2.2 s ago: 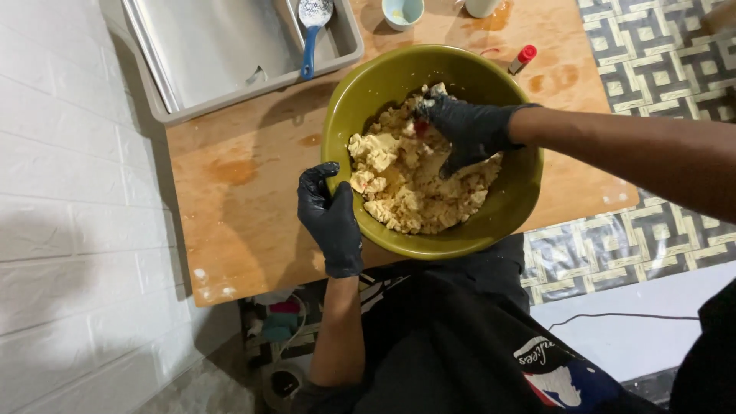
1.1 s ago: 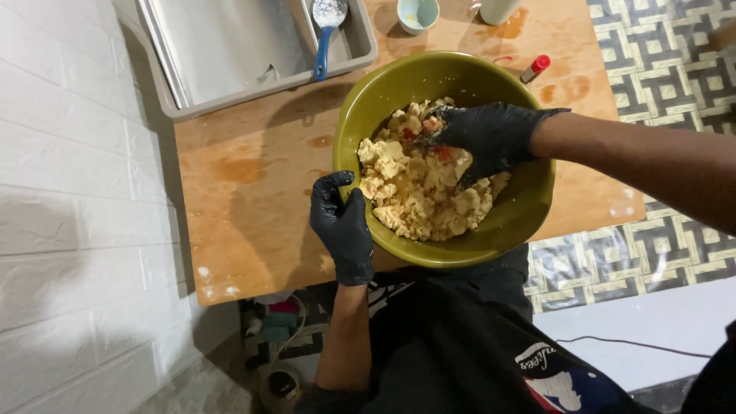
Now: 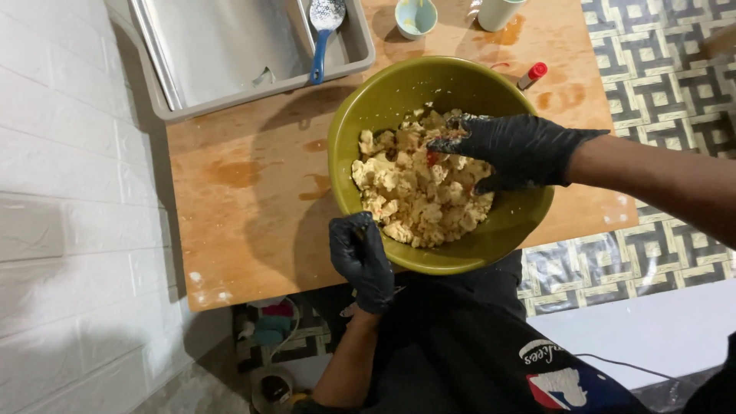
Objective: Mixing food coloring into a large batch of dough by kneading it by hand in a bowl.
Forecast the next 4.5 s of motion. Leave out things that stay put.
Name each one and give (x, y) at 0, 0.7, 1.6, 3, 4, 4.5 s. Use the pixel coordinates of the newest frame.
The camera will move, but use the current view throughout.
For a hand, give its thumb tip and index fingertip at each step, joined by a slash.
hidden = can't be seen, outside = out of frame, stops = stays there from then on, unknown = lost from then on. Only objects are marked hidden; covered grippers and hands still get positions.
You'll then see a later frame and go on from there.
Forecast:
large olive-green mixing bowl: (442, 164) (445, 160) (447, 160) (442, 152) (426, 151) (428, 151)
left hand: (369, 221)/(366, 221) (416, 242)/(387, 224) (410, 239)/(401, 229) (356, 193)/(335, 173) (333, 165)/(316, 139) (334, 166)/(321, 137)
right hand: (471, 197)/(428, 139) (447, 174)/(423, 137) (463, 210)/(404, 178) (443, 175)/(397, 135) (456, 175)/(407, 142) (454, 173)/(426, 112)

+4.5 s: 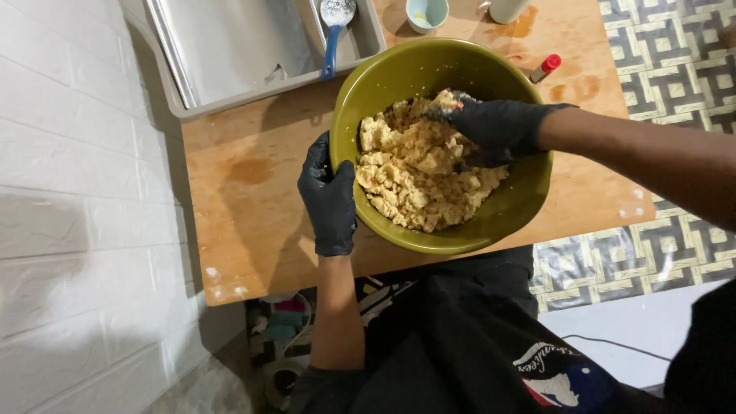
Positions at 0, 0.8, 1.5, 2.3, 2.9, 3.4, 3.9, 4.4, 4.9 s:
large olive-green mixing bowl: (442, 146) (441, 145) (447, 149) (441, 167) (433, 155) (429, 122) (433, 119) (441, 122) (433, 124)
crumbly yellow dough: (428, 164) (428, 168) (431, 168) (429, 174) (408, 168) (423, 137) (422, 130) (419, 138) (417, 139)
left hand: (349, 162)/(335, 134) (349, 147)/(334, 120) (352, 120)/(343, 99) (398, 79)/(409, 54) (424, 58)/(449, 35) (414, 162)/(410, 117) (466, 174)/(386, 104) (433, 181)/(424, 146) (359, 116)/(367, 109)
right hand: (466, 168)/(438, 108) (447, 174)/(443, 149) (450, 163)/(430, 139) (470, 169)/(432, 144) (434, 187)/(407, 158) (469, 182)/(447, 138) (453, 117)/(443, 93) (466, 104)/(464, 80) (431, 196)/(369, 181)

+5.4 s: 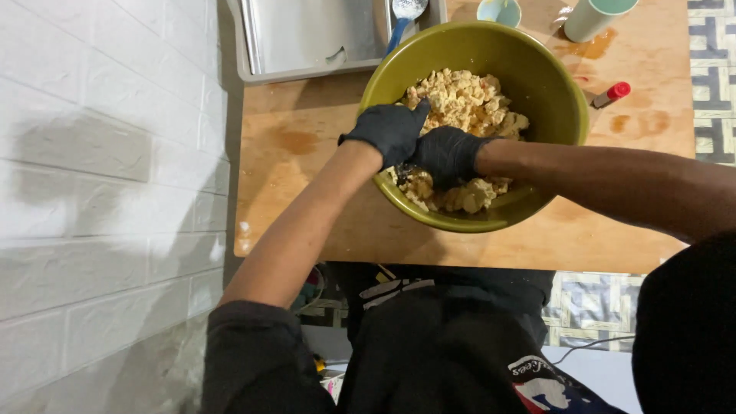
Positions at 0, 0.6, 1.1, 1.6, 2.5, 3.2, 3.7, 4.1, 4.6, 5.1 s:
large olive-green mixing bowl: (473, 127) (481, 146) (483, 144) (486, 139) (489, 141) (490, 143) (495, 148) (502, 137) (497, 136) (501, 122)
crumbly yellow dough: (458, 140) (455, 157) (464, 152) (455, 156) (465, 151) (457, 147) (472, 154) (475, 148) (468, 152) (476, 133)
left hand: (438, 110)/(417, 129) (450, 91)/(451, 71) (406, 83)/(403, 64) (405, 80)/(404, 62) (401, 82)/(401, 68) (399, 112)/(392, 96) (399, 113)/(392, 99) (397, 117)/(394, 100) (396, 124)/(387, 108) (401, 128)/(387, 111)
right hand: (428, 190)/(421, 165) (470, 203)/(437, 159) (453, 187)/(421, 174) (466, 179)/(432, 136) (436, 171)/(428, 146) (445, 189)/(438, 180) (445, 196)/(451, 180) (469, 164)/(460, 169) (448, 210)/(431, 200) (448, 184)/(435, 161)

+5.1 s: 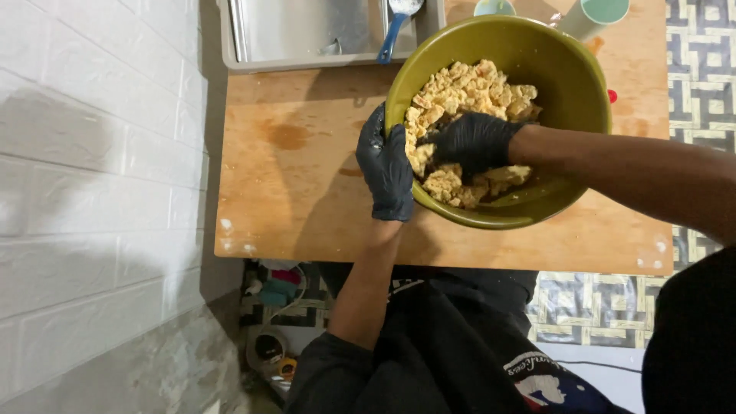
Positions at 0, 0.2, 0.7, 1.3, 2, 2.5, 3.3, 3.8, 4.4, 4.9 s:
large olive-green mixing bowl: (498, 122) (491, 131) (471, 159) (471, 139) (485, 150) (488, 144) (459, 171) (458, 154) (453, 143) (441, 131)
crumbly yellow dough: (469, 132) (461, 140) (447, 162) (448, 149) (459, 154) (460, 150) (439, 168) (435, 157) (431, 153) (421, 133)
left hand: (397, 124)/(382, 107) (396, 150)/(377, 131) (382, 194)/(370, 184) (413, 207)/(405, 211) (438, 233)/(427, 227) (437, 215)/(428, 227) (415, 254)/(420, 253) (429, 248)/(423, 244) (471, 261)/(467, 248) (431, 235)/(426, 227)
right hand: (440, 183)/(428, 159) (433, 178)/(429, 142) (438, 231)/(425, 225) (411, 185)/(414, 163) (456, 232)/(445, 210) (415, 194)/(429, 166) (432, 227)/(420, 205) (401, 204)/(393, 186) (449, 221)/(425, 179) (404, 207)/(379, 175)

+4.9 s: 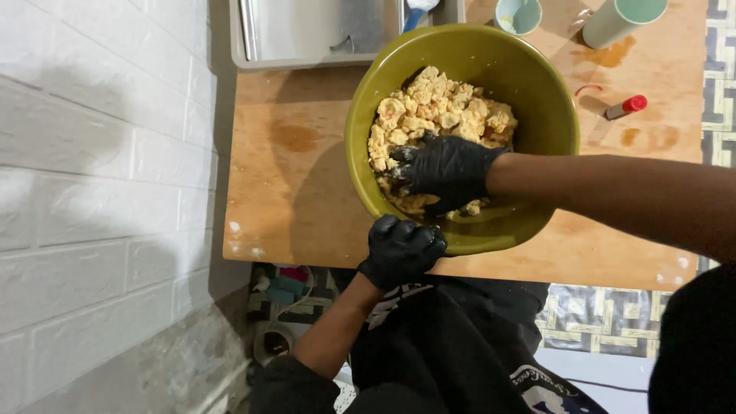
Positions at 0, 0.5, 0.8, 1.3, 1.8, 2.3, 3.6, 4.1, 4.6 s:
large olive-green mixing bowl: (462, 139) (476, 156) (485, 163) (478, 162) (476, 157) (479, 162) (466, 153) stops
crumbly yellow dough: (440, 140) (449, 155) (459, 166) (455, 169) (447, 157) (452, 167) (442, 163) stops
left hand: (446, 246)/(441, 237) (451, 245)/(448, 250) (476, 266)/(479, 260) (434, 245)/(430, 248) (441, 246)/(429, 258) (467, 280)/(458, 266) (452, 256)/(444, 257) (423, 242)/(419, 239) (436, 253)/(424, 242)
right hand: (419, 217)/(395, 182) (395, 197)/(397, 171) (431, 238)/(423, 197) (433, 251)/(404, 210) (419, 202)/(414, 188) (464, 229)/(447, 188) (489, 207)/(456, 165) (476, 186)/(457, 173) (434, 191)/(430, 163)

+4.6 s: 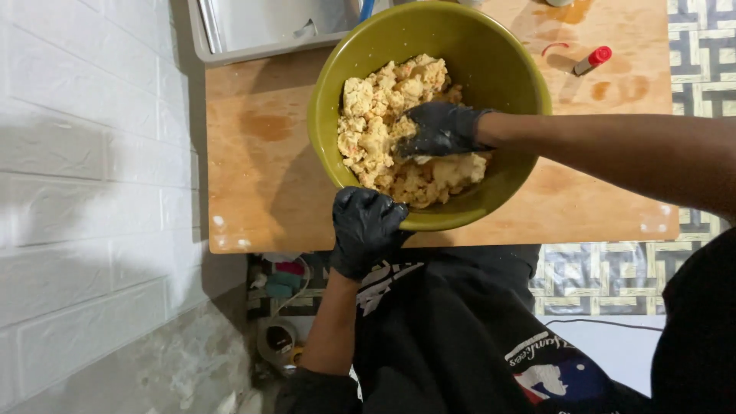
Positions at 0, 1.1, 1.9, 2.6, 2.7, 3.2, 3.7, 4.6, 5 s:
crumbly yellow dough: (408, 132) (413, 127) (418, 143) (425, 138) (427, 137) (422, 136) (417, 127) (419, 133) (422, 132)
left hand: (412, 223)/(400, 215) (389, 198)/(375, 207) (410, 231)/(401, 217) (392, 199)/(383, 219) (403, 204)/(392, 219) (405, 235)/(385, 208) (401, 206)/(378, 214) (423, 229)/(414, 206) (399, 206)/(390, 212)
right hand: (407, 164)/(401, 138) (364, 167)/(370, 156) (420, 198)/(400, 177) (394, 177)/(389, 149) (391, 174)/(388, 138) (445, 178)/(412, 166) (383, 164)/(380, 157) (462, 175)/(445, 156) (434, 167)/(416, 156)

